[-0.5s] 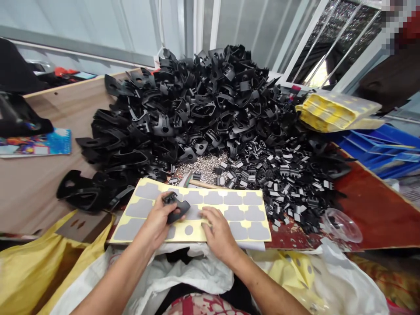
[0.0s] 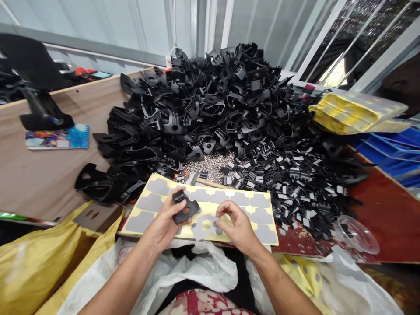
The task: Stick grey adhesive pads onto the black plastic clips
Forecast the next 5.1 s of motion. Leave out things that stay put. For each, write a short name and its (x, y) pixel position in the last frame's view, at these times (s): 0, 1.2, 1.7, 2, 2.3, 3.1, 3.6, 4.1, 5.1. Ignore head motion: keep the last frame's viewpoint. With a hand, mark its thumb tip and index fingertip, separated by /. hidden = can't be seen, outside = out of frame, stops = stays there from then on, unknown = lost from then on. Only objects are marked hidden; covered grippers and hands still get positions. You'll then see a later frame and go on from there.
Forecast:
black plastic clip: (185, 207) (194, 216) hidden hidden hidden hidden hidden hidden hidden
black plastic clip: hidden hidden hidden hidden (216, 193) (201, 196) (207, 213) (207, 213) (200, 250)
grey adhesive pad: (205, 227) (196, 233) hidden hidden hidden hidden hidden hidden hidden
grey adhesive pad: hidden hidden hidden hidden hidden (218, 224) (208, 219) (208, 220) hidden
left hand: (187, 200)/(183, 190) (202, 219)/(194, 203) (185, 256)/(194, 238) unknown
right hand: (217, 222)/(218, 216) (208, 223)/(204, 223) (221, 211)/(221, 210) (275, 161)/(266, 160) (228, 200)/(222, 200) (235, 219)/(234, 210) (220, 212)/(220, 205) (220, 213)/(220, 206) (205, 231)/(201, 218)

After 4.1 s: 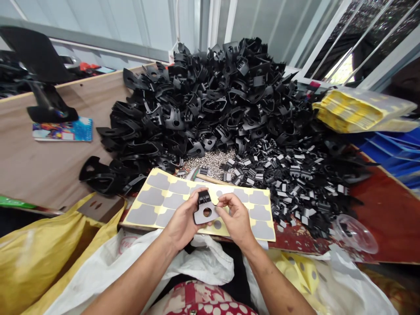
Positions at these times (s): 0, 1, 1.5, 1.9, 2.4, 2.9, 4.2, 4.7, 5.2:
yellow backing sheet of grey pads: (200, 207) (200, 207) (200, 207) (200, 207) (200, 207) (200, 207) (203, 206) (214, 203) (243, 205)
black plastic clip: (205, 207) (197, 242) hidden hidden hidden hidden hidden hidden hidden
black plastic clip: hidden hidden (194, 153) (187, 207) (181, 189) (196, 205) (193, 249) (191, 253) (191, 253)
left hand: (200, 193)/(206, 189) (195, 241)/(202, 224) (178, 241)/(183, 231) (190, 197)/(184, 184) (183, 186)/(179, 179) (189, 192)/(194, 187) (181, 259)/(199, 232) (193, 213)/(204, 204) (206, 218)/(216, 201)
right hand: (218, 208)/(219, 201) (203, 224)/(200, 212) (194, 154)/(194, 154) (198, 213)/(188, 213) (208, 203)/(202, 205) (211, 204)/(212, 198) (205, 226)/(200, 210) (221, 219)/(213, 205) (213, 172)/(209, 176)

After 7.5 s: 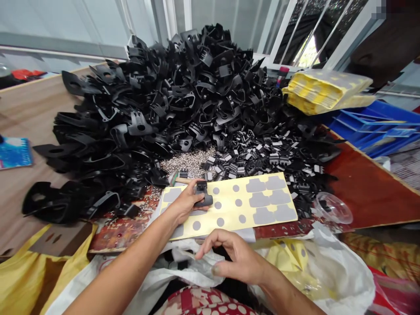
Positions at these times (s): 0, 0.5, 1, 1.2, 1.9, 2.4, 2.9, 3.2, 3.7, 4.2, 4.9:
yellow backing sheet of grey pads: (228, 205) (228, 205) (228, 205) (228, 205) (228, 205) (228, 205) (218, 232) (212, 230) stops
black plastic clip: (202, 194) (196, 213) (194, 214) (193, 215) hidden hidden hidden hidden hidden hidden hidden
black plastic clip: hidden hidden hidden hidden (156, 181) (190, 163) (174, 197) (175, 197) (180, 215) (178, 218) (169, 265)
grey adhesive pad: (209, 259) (197, 220) (195, 222) (194, 225) hidden hidden hidden hidden hidden hidden hidden
grey adhesive pad: hidden hidden hidden hidden (181, 218) (181, 218) (185, 221) (182, 226) (181, 223) (178, 227) hidden
left hand: (208, 196)/(204, 182) (188, 201)/(195, 198) (186, 203)/(192, 198) (197, 215)/(194, 200) (130, 284)/(152, 270) (160, 218)/(168, 204) (177, 194)/(173, 184) (177, 195)/(173, 184) (169, 203)/(181, 196) (165, 205)/(179, 198) (161, 263)/(173, 243)
right hand: (211, 261)/(204, 251) (210, 213)/(212, 212) (209, 214)/(210, 215) (210, 217)/(208, 219) (164, 182)/(149, 182) (183, 168)/(184, 165) (202, 227)/(195, 226) (197, 241)/(191, 243) (195, 216)/(192, 209) (191, 219)/(188, 212) (229, 221)/(232, 203)

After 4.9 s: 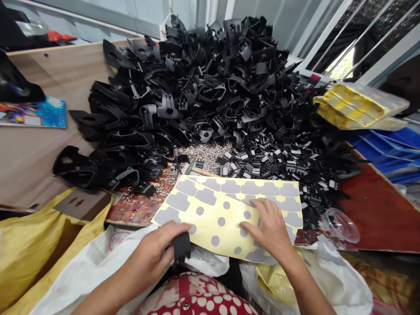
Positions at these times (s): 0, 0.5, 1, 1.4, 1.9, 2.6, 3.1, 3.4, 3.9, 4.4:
yellow backing sheet of grey pads: (223, 223) (225, 211) (246, 162) (225, 162) (229, 169) (223, 213) (233, 198) (235, 196) stops
second yellow sheet of grey pads: (253, 189) (253, 189) (253, 189) (253, 189) (253, 189) (253, 189) (258, 234) (249, 222) (272, 221) (272, 221)
black plastic clip: hidden hidden hidden hidden (159, 208) (209, 202) (204, 194) (202, 190) (200, 188) (197, 190)
grey adhesive pad: hidden hidden hidden hidden hidden hidden hidden (196, 215) (190, 213) (209, 216)
left hand: (177, 245)/(188, 228) (156, 280)/(169, 239) unknown
right hand: (242, 218)/(247, 201) (249, 209)/(242, 199) (215, 157)/(207, 152) (167, 178)/(165, 183) (247, 172)/(241, 173) (223, 251)/(220, 226) (280, 210)/(270, 199) (277, 220)/(266, 203) (209, 223)/(196, 222) (220, 215)/(218, 208)

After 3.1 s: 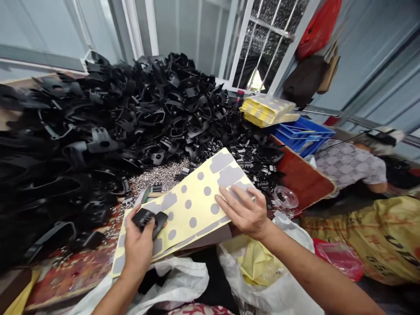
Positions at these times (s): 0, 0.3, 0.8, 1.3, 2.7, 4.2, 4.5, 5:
yellow backing sheet of grey pads: (187, 210) (198, 207) (201, 206) stops
second yellow sheet of grey pads: (194, 234) (205, 225) (214, 174) stops
black plastic clip: (163, 216) (160, 213) (158, 211) (154, 215) (152, 238) hidden hidden hidden
black plastic clip: hidden hidden hidden hidden hidden (157, 199) (151, 202) (147, 226)
grey adhesive pad: hidden (159, 242) (151, 242) (167, 236) (156, 254) hidden hidden hidden
grey adhesive pad: hidden hidden hidden hidden hidden (149, 225) (152, 238) (151, 232)
right hand: (230, 205)/(219, 199) (240, 213)/(228, 202) (174, 243)/(159, 248) (178, 231)/(174, 225) (168, 240)/(163, 222) (167, 232)/(159, 233) (164, 236)/(161, 231) (165, 219)/(169, 216)

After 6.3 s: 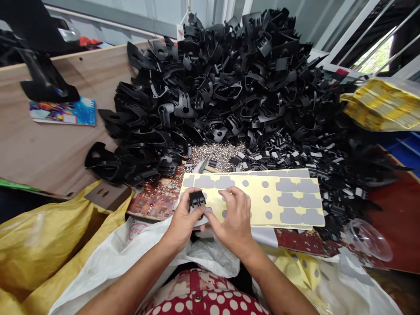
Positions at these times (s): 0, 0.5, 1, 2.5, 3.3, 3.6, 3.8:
black plastic clip: hidden (168, 169) (191, 209) (205, 198) (206, 198) (201, 201) (183, 217)
grey adhesive pad: hidden hidden hidden (207, 205) (207, 205) (202, 217) hidden
left hand: (207, 207)/(202, 194) (177, 244)/(192, 236) (180, 203)/(195, 180) (200, 184)/(207, 181) (207, 193)/(207, 183) (208, 204)/(202, 191) (186, 222)/(187, 206)
right hand: (211, 212)/(215, 196) (175, 177)/(170, 168) (200, 210)/(199, 192) (220, 198)/(219, 189) (219, 199)/(216, 192) (211, 211)/(205, 198) (187, 230)/(185, 210)

